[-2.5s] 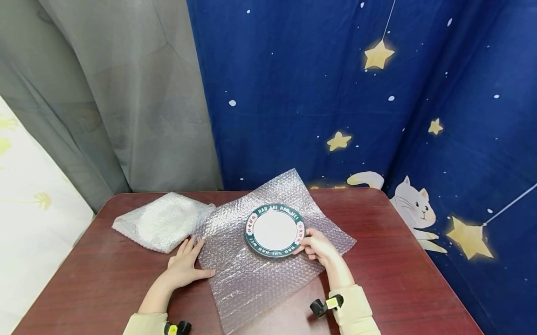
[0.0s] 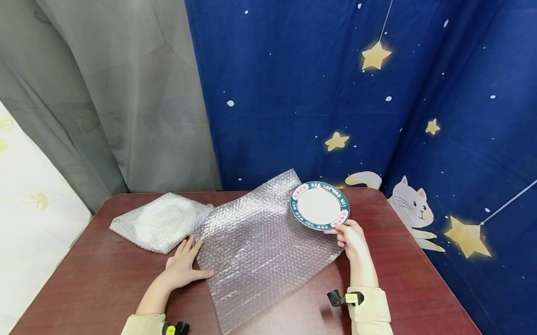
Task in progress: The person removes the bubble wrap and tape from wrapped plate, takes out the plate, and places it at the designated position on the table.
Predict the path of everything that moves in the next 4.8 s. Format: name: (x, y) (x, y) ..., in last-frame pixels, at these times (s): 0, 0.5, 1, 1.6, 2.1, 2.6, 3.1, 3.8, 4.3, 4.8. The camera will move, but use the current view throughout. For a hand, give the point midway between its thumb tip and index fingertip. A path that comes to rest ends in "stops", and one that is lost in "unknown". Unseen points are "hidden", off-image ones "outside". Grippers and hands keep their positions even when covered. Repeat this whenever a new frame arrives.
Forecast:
white plate with teal lettered rim: (320, 206) (332, 204) (340, 206) (348, 207) (356, 209) (361, 214) stops
right hand: (332, 224) (339, 224) (347, 225) (354, 227) (361, 228) (365, 232) stops

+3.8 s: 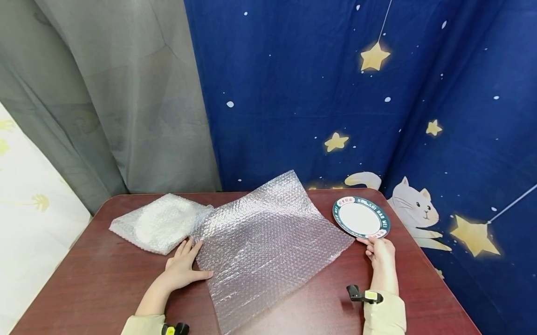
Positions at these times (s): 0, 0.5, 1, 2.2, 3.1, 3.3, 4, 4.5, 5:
left hand: (201, 258) (202, 257) (202, 256) (189, 253) (154, 256) (143, 256) (115, 254) (103, 255) (105, 250)
right hand: (365, 236) (365, 236) (363, 237) (352, 243) (340, 231) (328, 231) (272, 241) (233, 244) (212, 239)

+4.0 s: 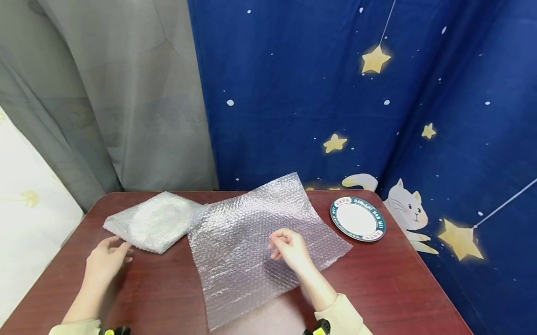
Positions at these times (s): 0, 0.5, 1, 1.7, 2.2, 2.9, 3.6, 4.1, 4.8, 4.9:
bubble-wrapped white plate: (159, 221) (159, 221) (159, 221) (159, 221) (159, 221) (158, 222) (155, 228) (152, 231) (144, 230) (143, 229)
left hand: (114, 241) (104, 241) (106, 237) (105, 234) (118, 235) (120, 238) (125, 249) (123, 253) (116, 254) (115, 253)
right hand: (266, 240) (228, 240) (207, 234) (190, 234) (176, 235) (168, 238) stops

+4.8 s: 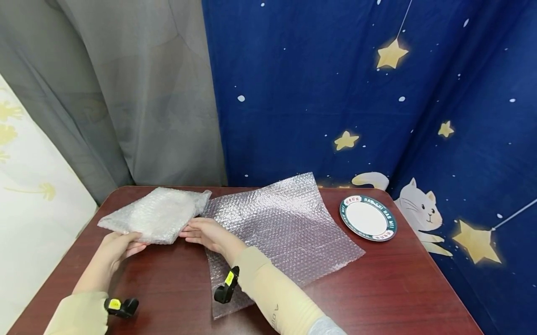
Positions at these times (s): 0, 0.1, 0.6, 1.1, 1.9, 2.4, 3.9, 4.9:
bubble-wrapped white plate: (158, 215) (157, 214) (153, 208) (162, 210) (180, 213) (189, 215) (241, 218) (270, 221)
left hand: (135, 236) (134, 236) (130, 230) (134, 231) (150, 233) (160, 233) (211, 232) (239, 236)
right hand: (179, 225) (179, 224) (178, 218) (187, 216) (205, 224) (215, 227) (264, 235) (288, 240)

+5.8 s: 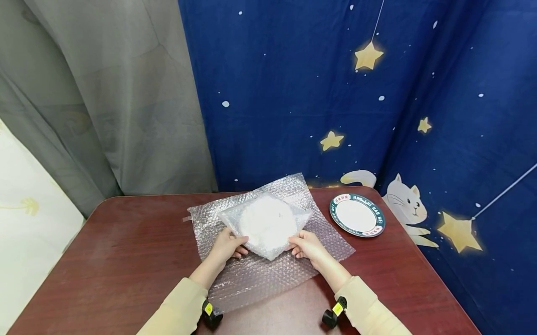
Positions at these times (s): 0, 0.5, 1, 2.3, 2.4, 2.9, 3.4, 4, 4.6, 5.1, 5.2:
right hand: (285, 242) (285, 243) (284, 244) (286, 246) (287, 245) (282, 232) (264, 228) (253, 232) (251, 235) stops

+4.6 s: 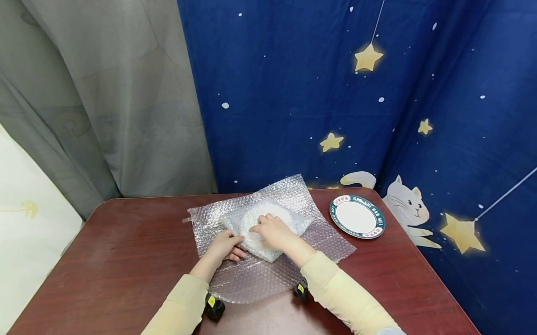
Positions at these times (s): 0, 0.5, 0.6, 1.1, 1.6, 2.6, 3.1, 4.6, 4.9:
right hand: (251, 237) (251, 238) (251, 239) (252, 240) (253, 240) (259, 237) (264, 240) (277, 236) (279, 234)

